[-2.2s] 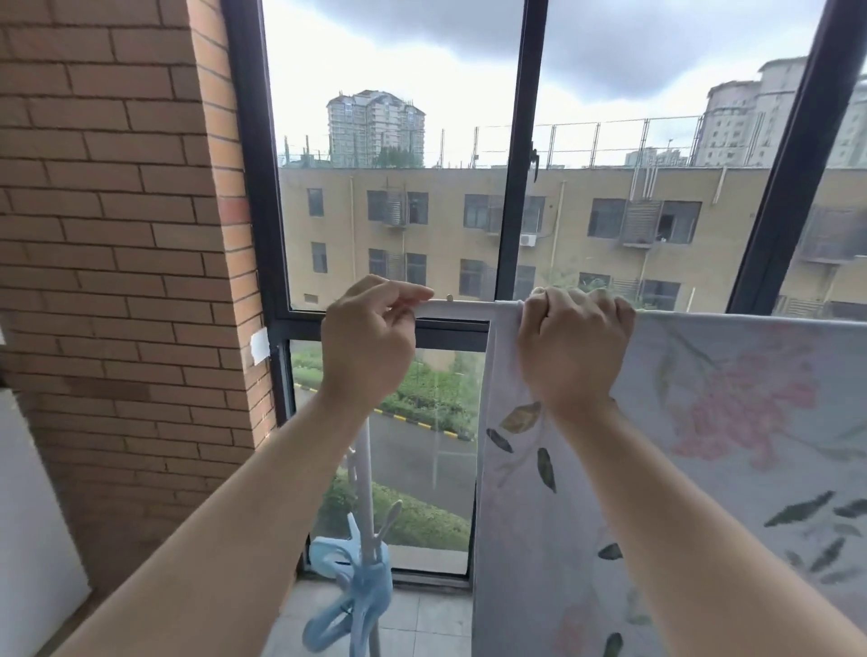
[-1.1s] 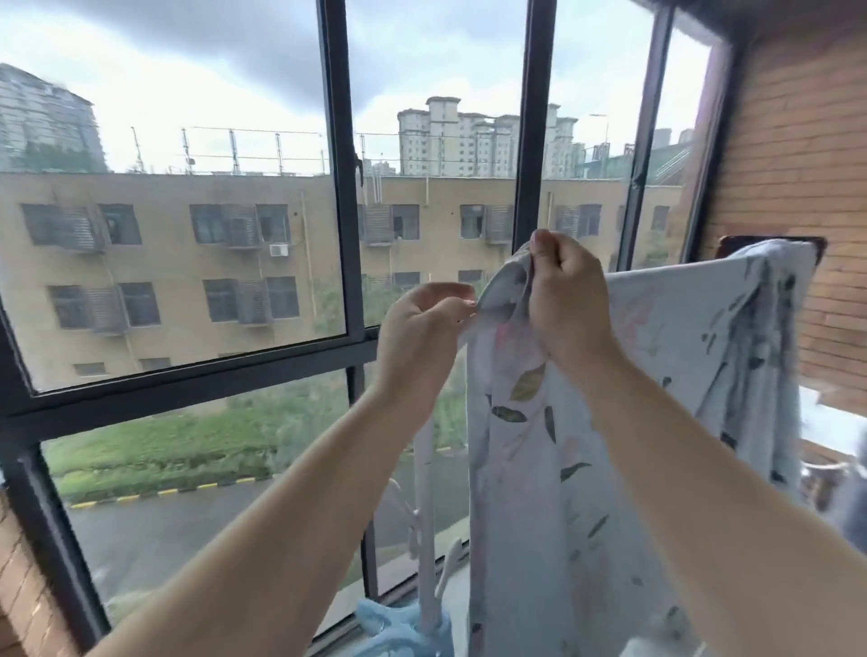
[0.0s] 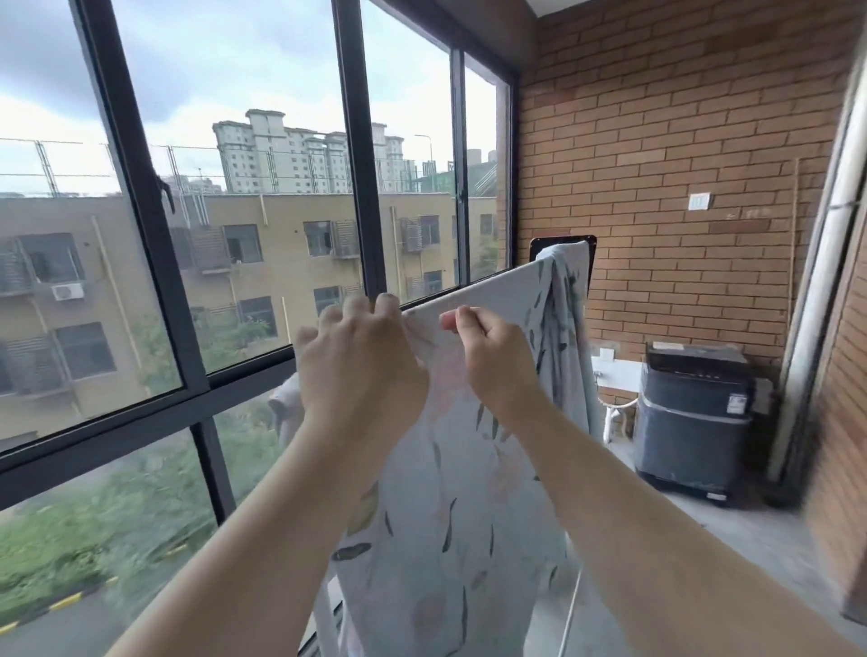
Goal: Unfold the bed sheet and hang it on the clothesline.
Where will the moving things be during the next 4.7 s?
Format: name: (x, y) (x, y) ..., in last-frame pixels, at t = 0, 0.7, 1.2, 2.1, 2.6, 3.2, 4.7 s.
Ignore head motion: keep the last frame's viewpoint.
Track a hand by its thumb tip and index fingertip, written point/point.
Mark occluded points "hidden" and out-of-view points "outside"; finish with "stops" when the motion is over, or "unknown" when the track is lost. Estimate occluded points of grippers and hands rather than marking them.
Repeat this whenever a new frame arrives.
pale blue floral bed sheet: (467, 474) (544, 392) (523, 391) (520, 399) (525, 399) (536, 375) (550, 347)
left hand: (392, 342)/(387, 306) (473, 276)/(440, 318) (445, 278)/(424, 316) (446, 279)/(423, 313) (456, 275)/(427, 310) (519, 264)/(496, 271) (513, 253)/(504, 279)
right hand: (466, 308)/(442, 319) (550, 284)/(539, 301) (514, 263)/(510, 278) (482, 269)/(470, 298) (479, 270)/(460, 300) (523, 252)/(509, 262) (544, 249)/(541, 270)

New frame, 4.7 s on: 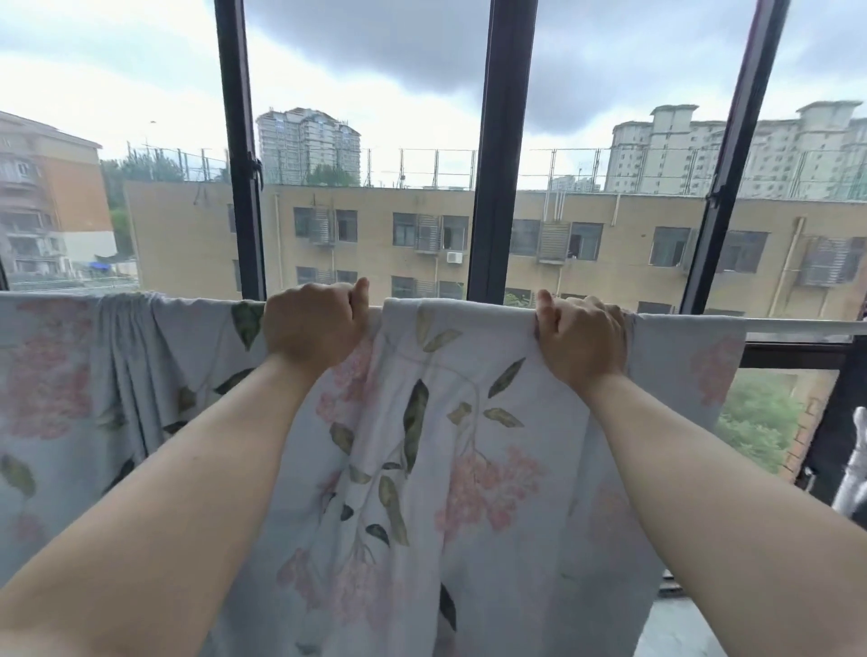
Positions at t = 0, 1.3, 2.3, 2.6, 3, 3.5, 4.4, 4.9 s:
pale blue floral bed sheet: (379, 474) (436, 472) (429, 471) (431, 473) (430, 476) (421, 475) (439, 489) (491, 440)
left hand: (358, 278)/(338, 317) (422, 276)/(401, 314) (402, 275)/(385, 314) (392, 272)/(373, 313) (382, 276)/(362, 309) (372, 274)/(353, 314) (470, 361)/(462, 338) (715, 448)/(688, 441)
right hand: (544, 296)/(553, 338) (517, 294)/(531, 341) (484, 294)/(492, 331) (578, 303)/(579, 340) (608, 297)/(604, 324) (487, 298)/(497, 333) (542, 314)/(538, 298) (805, 418)/(804, 400)

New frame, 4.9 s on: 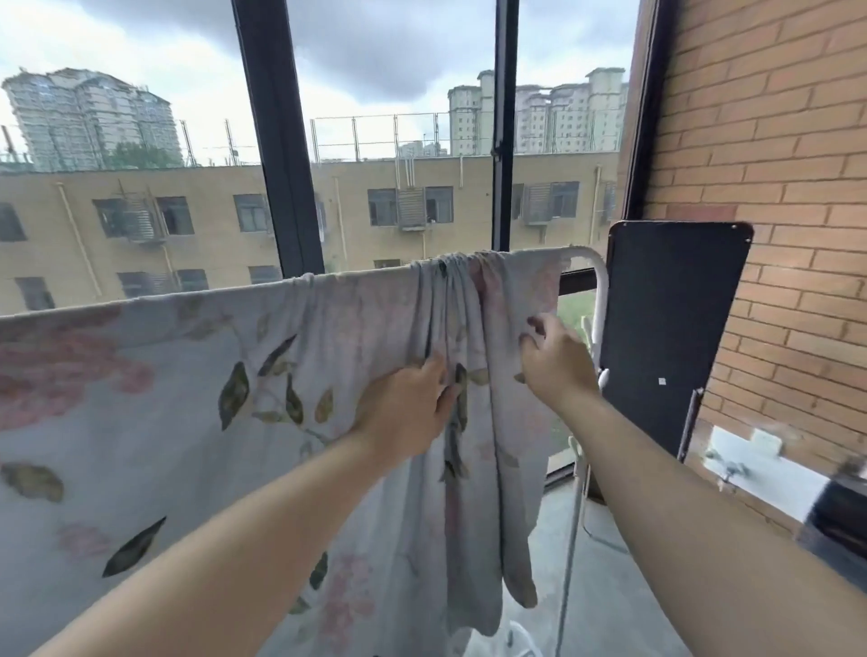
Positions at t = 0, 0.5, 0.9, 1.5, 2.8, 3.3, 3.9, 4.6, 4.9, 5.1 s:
pale blue floral bed sheet: (251, 433) (316, 437) (314, 420) (369, 411) (356, 484) (300, 445) (278, 451) (299, 491) (266, 490) (223, 503)
left hand: (456, 381)/(439, 381) (459, 402)/(444, 419) (423, 415)/(416, 421) (430, 517)/(427, 519) outside (375, 550)/(321, 616) (288, 540)/(292, 549) outside outside outside
right hand: (527, 336)/(531, 321) (537, 402)/(555, 366) (543, 416)/(541, 432) (581, 508)/(582, 519) (490, 584)/(516, 584) (418, 535)/(444, 505) (386, 498)/(398, 516) (383, 601)/(400, 614) (365, 646)/(372, 653) outside

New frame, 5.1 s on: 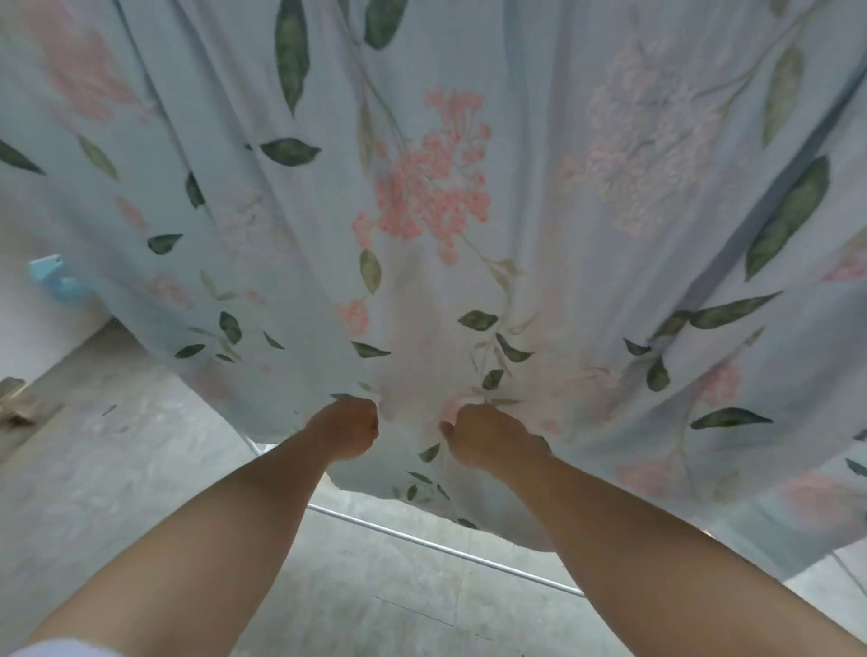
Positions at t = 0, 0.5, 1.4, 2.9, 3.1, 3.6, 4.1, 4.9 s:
pale blue floral bed sheet: (481, 257) (403, 236) (353, 196) (127, 217) stops
left hand: (366, 422)/(363, 425) (266, 288)/(224, 286) (261, 338)/(252, 336) outside outside (12, 241)/(9, 242) (136, 179)/(135, 181) (271, 201)/(269, 202)
right hand: (443, 416)/(460, 429) (347, 292)/(384, 318) (272, 330)/(297, 348) outside outside/(2, 300) (54, 246)/(59, 263) (170, 210)/(177, 220) (250, 235)/(258, 243)

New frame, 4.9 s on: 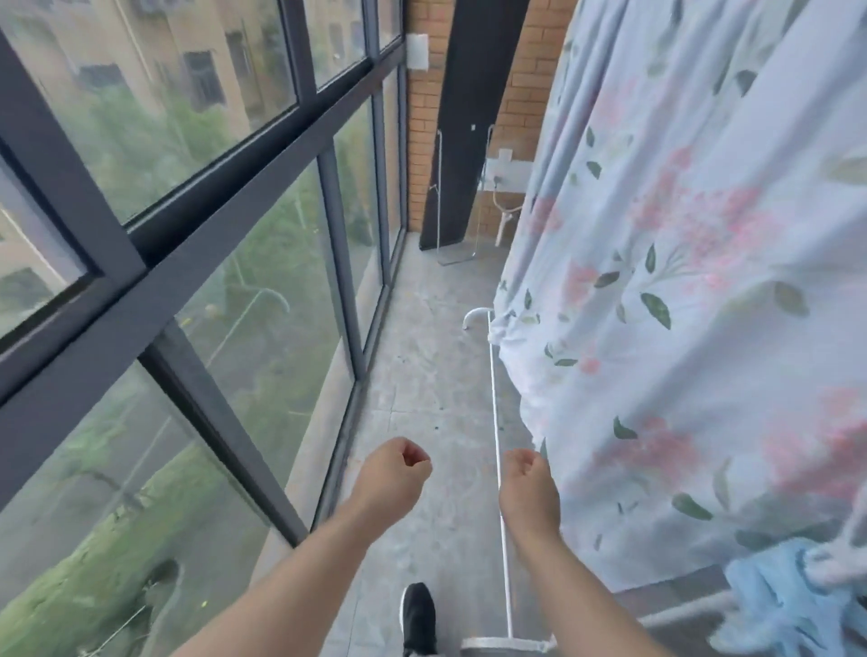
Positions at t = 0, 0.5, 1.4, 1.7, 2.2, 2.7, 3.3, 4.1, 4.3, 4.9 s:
pale blue floral bed sheet: (684, 298) (684, 298) (721, 277) (717, 308) (749, 311) (778, 306) (777, 312) (763, 271) (777, 269) (793, 268)
left hand: (422, 461)/(425, 464) (437, 298)/(439, 299) (538, 213)/(523, 212) (548, 184)/(543, 189) (570, 159)/(567, 168) (568, 166)/(571, 174) (550, 201)/(560, 199) (552, 122)/(557, 115) (551, 131)/(555, 124) (550, 137)/(543, 137)
right hand: (520, 455)/(511, 459) (504, 311)/(495, 324) (537, 221)/(533, 250) (597, 248)/(593, 262) (587, 200)/(584, 217) (594, 191)/(589, 215) (566, 217)/(560, 234) (535, 120)/(542, 137) (551, 126)/(553, 141) (572, 149)/(581, 151)

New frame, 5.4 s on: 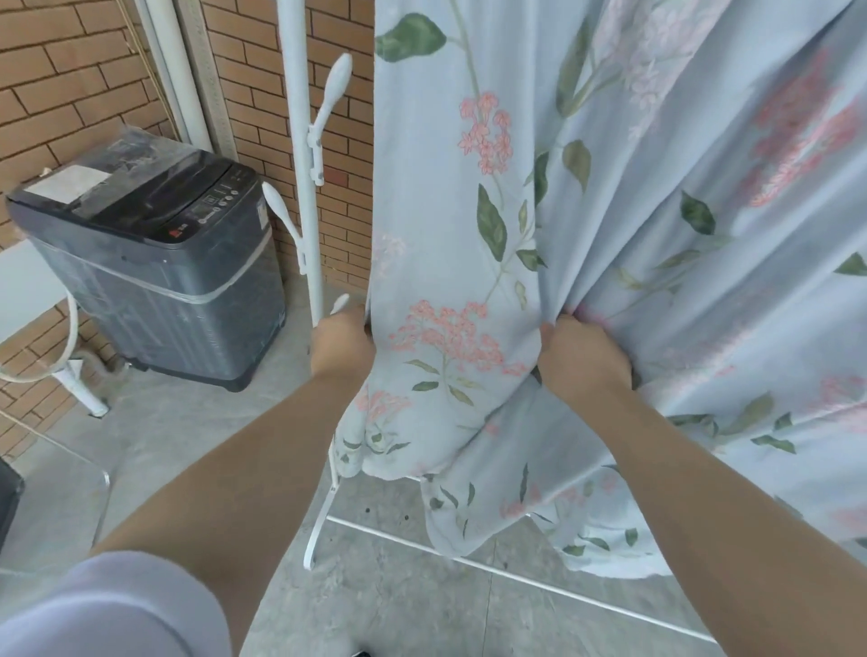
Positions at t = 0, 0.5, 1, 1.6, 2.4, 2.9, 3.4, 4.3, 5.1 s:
pale blue floral bed sheet: (630, 257) (635, 255) (654, 277) (662, 248) (673, 276) (605, 248) (594, 230) (459, 198) (316, 144)
left hand: (353, 326)/(357, 331) (347, 372)/(351, 385) (425, 349)/(408, 324) (411, 307)/(398, 328) outside outside outside outside outside
right hand: (554, 340)/(555, 334) (603, 283)/(605, 302) (601, 293)/(606, 295) (571, 292)/(581, 288) outside outside outside outside outside

